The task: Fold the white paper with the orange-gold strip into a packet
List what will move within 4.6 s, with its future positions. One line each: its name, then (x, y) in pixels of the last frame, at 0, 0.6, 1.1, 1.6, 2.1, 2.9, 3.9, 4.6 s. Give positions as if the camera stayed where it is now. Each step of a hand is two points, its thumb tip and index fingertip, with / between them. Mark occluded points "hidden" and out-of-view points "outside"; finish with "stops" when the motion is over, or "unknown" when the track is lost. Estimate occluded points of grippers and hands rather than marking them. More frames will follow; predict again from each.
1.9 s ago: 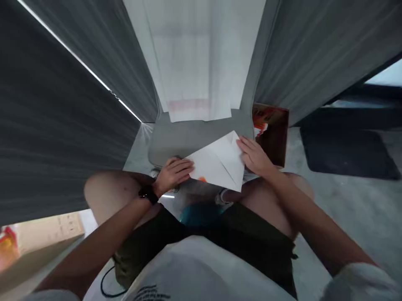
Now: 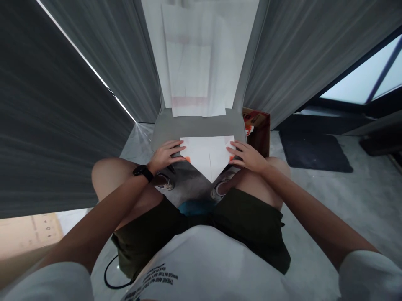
left hand: (184, 159)/(186, 148) (182, 153)/(185, 148) (184, 156)/(186, 149) (180, 153)/(184, 147) (178, 152)/(181, 150) (182, 151)/(183, 151) (180, 149)/(182, 150) (181, 138)/(179, 145)
right hand: (229, 162)/(225, 150) (230, 161)/(226, 150) (232, 157)/(226, 149) (231, 158)/(226, 146) (232, 160)/(227, 148) (229, 164)/(228, 149) (233, 147)/(231, 150) (232, 135)/(232, 141)

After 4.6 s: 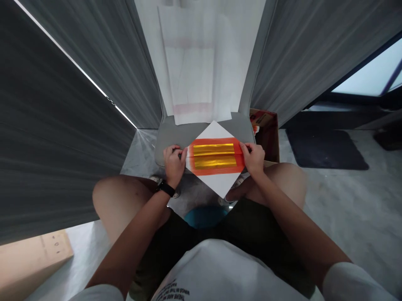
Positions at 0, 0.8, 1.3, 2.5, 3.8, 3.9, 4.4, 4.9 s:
left hand: (186, 149)/(184, 156) (187, 148)/(185, 155) (191, 154)/(195, 152) (193, 168)/(197, 154) (194, 167)/(196, 155) (194, 167)/(196, 155) (195, 166)/(194, 153) (193, 172)/(197, 157)
right hand: (241, 143)/(240, 148) (240, 142)/(244, 148) (240, 143)/(244, 148) (242, 143)/(246, 141) (232, 159)/(238, 146) (233, 158)/(238, 144) (231, 157)/(233, 145) (234, 179)/(234, 151)

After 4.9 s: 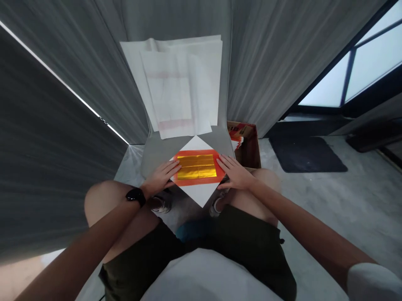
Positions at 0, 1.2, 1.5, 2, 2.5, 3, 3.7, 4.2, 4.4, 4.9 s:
white folded paper with orange-gold strip: (197, 168) (184, 144) (179, 149) (182, 164) (184, 159) (189, 168) (193, 166) stops
left hand: (177, 182)/(180, 167) (161, 169)/(159, 172) (178, 180)/(178, 187) (225, 175)/(227, 174) (156, 157)/(163, 154) (163, 176)/(172, 167) (170, 182)/(174, 168) (170, 182)/(173, 167) (167, 178)/(173, 167) (170, 177)/(177, 166)
right hand: (216, 186)/(215, 161) (216, 139)/(215, 140) (188, 122)/(186, 122) (157, 141)/(149, 142) (206, 175)/(201, 167) (214, 180)/(207, 174) (219, 175)/(213, 168) (221, 169)/(215, 168) (220, 173)/(214, 169) (220, 174)/(213, 168)

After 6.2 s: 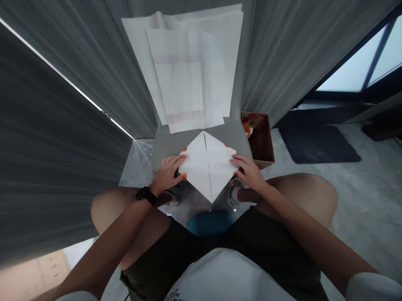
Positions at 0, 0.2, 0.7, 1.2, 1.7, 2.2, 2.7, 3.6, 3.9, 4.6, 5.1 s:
left hand: (184, 173)/(188, 157) (182, 173)/(184, 153) (185, 165)/(184, 153) (185, 165)/(189, 159) (185, 166)/(191, 159) (186, 165)/(186, 153) (183, 168)/(188, 156) (181, 172)/(190, 162) (179, 174)/(188, 163) (181, 178)/(190, 162) (181, 180)/(186, 159)

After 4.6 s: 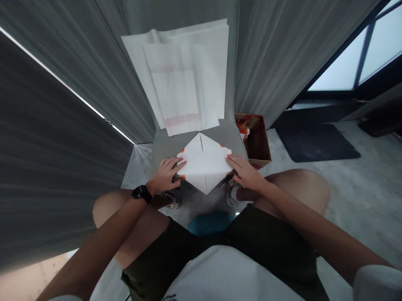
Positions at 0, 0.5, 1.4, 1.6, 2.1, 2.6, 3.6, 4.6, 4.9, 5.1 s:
white folded paper with orange-gold strip: (204, 161) (204, 162) (204, 166) (204, 161) (205, 151) stops
left hand: (179, 178)/(187, 163) (179, 181)/(183, 160) (178, 175)/(183, 171) (178, 174)/(182, 171) (178, 160)/(180, 164) (178, 160)/(178, 165) (178, 159)/(176, 164) (177, 160)/(177, 165) (177, 160)/(177, 164) (182, 162)/(184, 157)
right hand: (234, 174)/(224, 160) (234, 174)/(224, 158) (233, 171)/(226, 167) (233, 167)/(228, 168) (229, 155)/(231, 161) (229, 153)/(234, 161) (229, 154)/(231, 152) (193, 171)/(194, 157) (192, 174)/(193, 159) (191, 174)/(193, 159)

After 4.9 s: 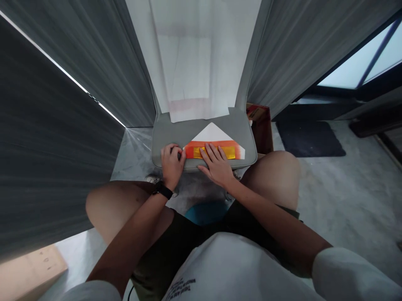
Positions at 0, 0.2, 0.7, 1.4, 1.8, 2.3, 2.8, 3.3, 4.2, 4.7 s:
white folded paper with orange-gold strip: (213, 143) (213, 143) (212, 142) (212, 144) (209, 144) (210, 144) (211, 145) (212, 143) (214, 165) (208, 169)
left hand: (182, 151)/(182, 154) (189, 153)/(191, 148) (193, 155)/(193, 141) (194, 153)/(187, 140) (190, 152)/(178, 148) (185, 149)/(179, 149) (182, 153)/(180, 163) (183, 151)/(178, 155) (191, 184)/(190, 183) (192, 187)/(191, 186)
right hand: (198, 166)/(199, 149) (197, 166)/(199, 150) (197, 166)/(200, 149) (234, 155)/(237, 144) (237, 158)/(240, 159) (241, 157)/(240, 159) (255, 162)/(251, 164) (238, 154)/(240, 154) (213, 173)/(214, 182) (203, 183)/(206, 187)

